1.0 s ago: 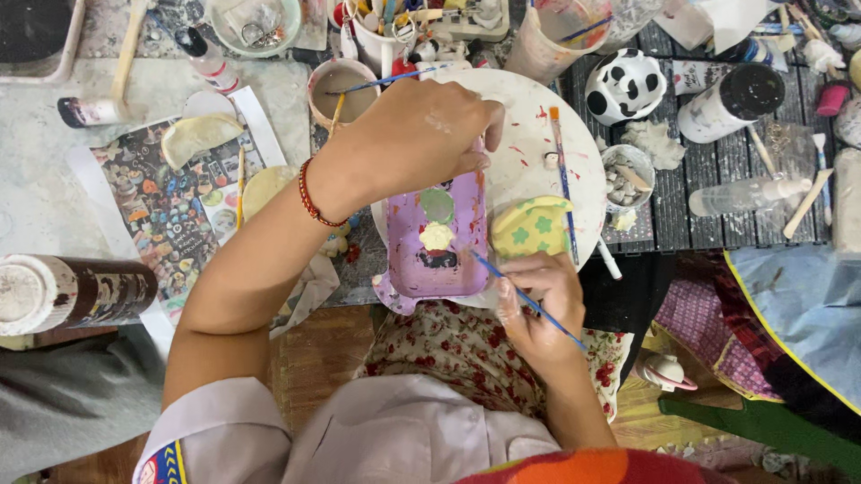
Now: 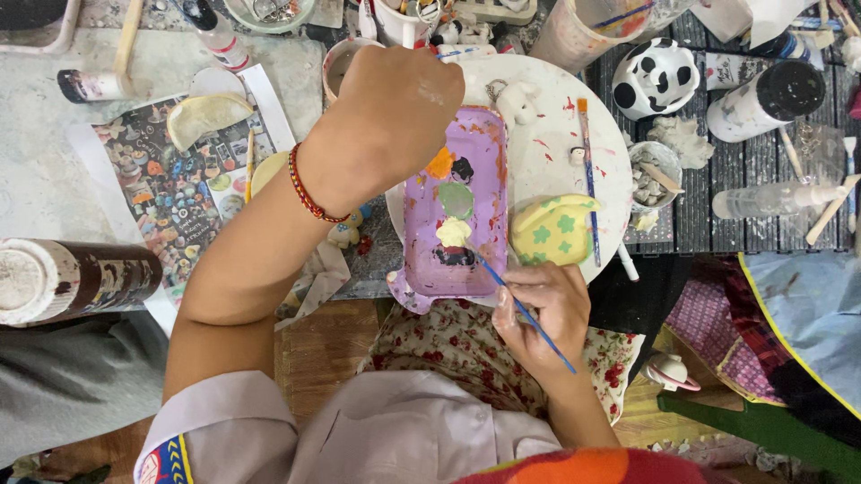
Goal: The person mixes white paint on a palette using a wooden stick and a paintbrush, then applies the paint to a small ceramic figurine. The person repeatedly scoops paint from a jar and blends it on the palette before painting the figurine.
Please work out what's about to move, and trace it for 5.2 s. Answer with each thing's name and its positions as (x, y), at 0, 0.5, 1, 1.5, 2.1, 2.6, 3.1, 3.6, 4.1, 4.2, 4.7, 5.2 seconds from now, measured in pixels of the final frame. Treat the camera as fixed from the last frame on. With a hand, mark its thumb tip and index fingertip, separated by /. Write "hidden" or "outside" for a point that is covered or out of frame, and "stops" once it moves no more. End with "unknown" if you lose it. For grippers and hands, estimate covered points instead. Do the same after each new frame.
thin blue paintbrush: (522, 311) (524, 306) (527, 311) (516, 309) (523, 314) (538, 320) (557, 321) (542, 312) (551, 312) (554, 307) (548, 310) (554, 296)
left hand: (423, 112)/(425, 108) (424, 109)/(420, 111) (418, 107)/(420, 108) (414, 102)/(418, 100) (417, 98)/(421, 97) (412, 97)/(416, 95) (411, 100)/(416, 97) (413, 99)/(419, 95) (412, 100)/(416, 96) stops
right hand: (491, 290)/(512, 292) (498, 284)/(518, 287) (499, 289)/(520, 292) (499, 291)/(520, 289) (498, 291)/(516, 294) (517, 292)/(532, 297) (528, 296)/(547, 297) (524, 295)/(541, 301) (531, 291)/(552, 295) (532, 292)/(553, 295) (532, 291)/(546, 300) (535, 284)/(555, 284)

